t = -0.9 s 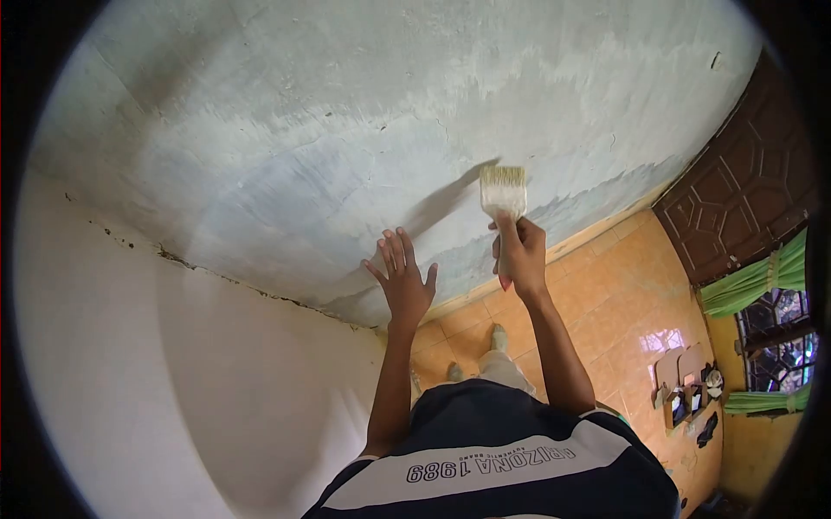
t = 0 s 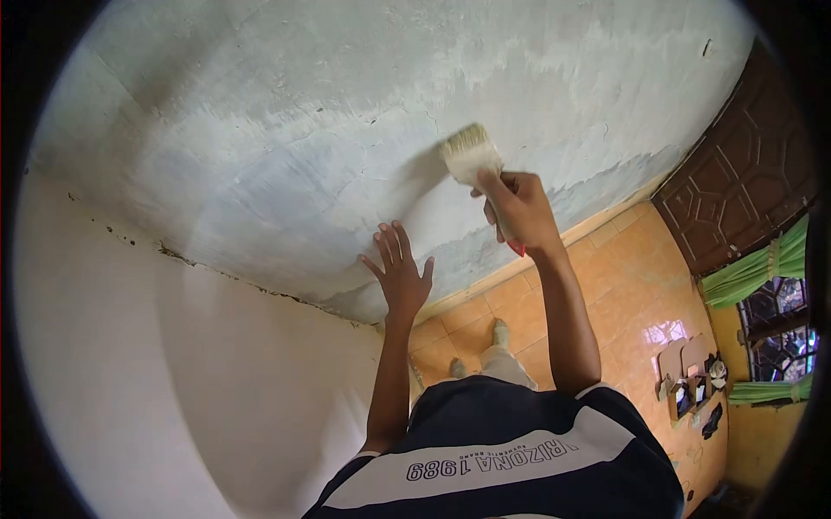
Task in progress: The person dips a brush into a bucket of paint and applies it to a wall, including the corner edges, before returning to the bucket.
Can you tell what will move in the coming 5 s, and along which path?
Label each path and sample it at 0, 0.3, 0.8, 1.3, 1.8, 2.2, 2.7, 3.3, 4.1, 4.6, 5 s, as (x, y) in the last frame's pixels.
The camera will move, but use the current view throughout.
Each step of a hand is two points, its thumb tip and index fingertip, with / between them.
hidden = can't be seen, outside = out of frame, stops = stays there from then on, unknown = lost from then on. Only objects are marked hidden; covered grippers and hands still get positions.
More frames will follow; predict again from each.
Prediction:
wide paintbrush: (480, 171) (478, 186) (521, 288) (572, 323) (633, 335) (647, 384) (660, 396) (623, 435) (607, 460) (612, 470) (626, 486)
white paint bucket: hidden hidden (624, 459) (624, 459) (624, 459) (624, 459) (624, 459) (624, 459) (624, 459) (626, 460) (637, 473)
left hand: (430, 259)/(395, 225) (429, 260)/(395, 226) (467, 315)/(456, 284) (502, 328)/(498, 305) (596, 312)/(591, 305) (631, 317)/(625, 316) (669, 320)/(662, 320) (678, 386)/(673, 383) (637, 464)/(634, 467) (636, 459)/(628, 467) (649, 466)/(644, 471)
right hand: (481, 170)/(479, 202) (479, 186)/(475, 214) (523, 289)/(517, 306) (574, 322)/(564, 333) (634, 335)/(623, 343) (648, 384)/(639, 384) (661, 396)/(652, 394) (626, 434)/(618, 432) (613, 458)/(611, 453) (618, 468)/(616, 463) (632, 483)/(632, 477)

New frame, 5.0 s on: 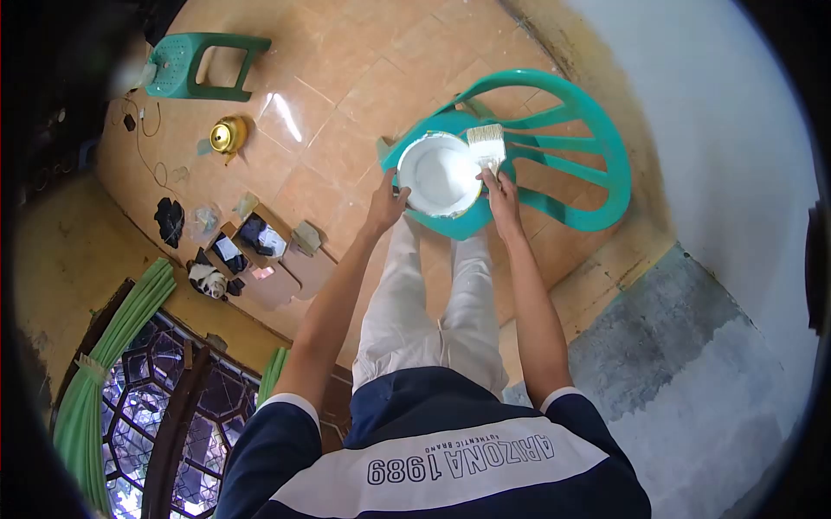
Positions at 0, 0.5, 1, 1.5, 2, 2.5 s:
wide paintbrush: (490, 158) (583, 214) (636, 362) (606, 437) (606, 450) (664, 409)
white paint bucket: (440, 174) (488, 205) (597, 355) (605, 423) (601, 418) (645, 372)
left hand: (409, 189)/(399, 169) (433, 224)/(427, 164) (569, 393)/(608, 342) (622, 431)/(628, 402) (605, 398)/(612, 383) (670, 337)/(659, 329)
right hand: (486, 171)/(477, 176) (571, 234)/(550, 227) (624, 374)/(610, 366) (595, 440)/(593, 438) (598, 456)/(598, 448) (656, 419)/(655, 409)

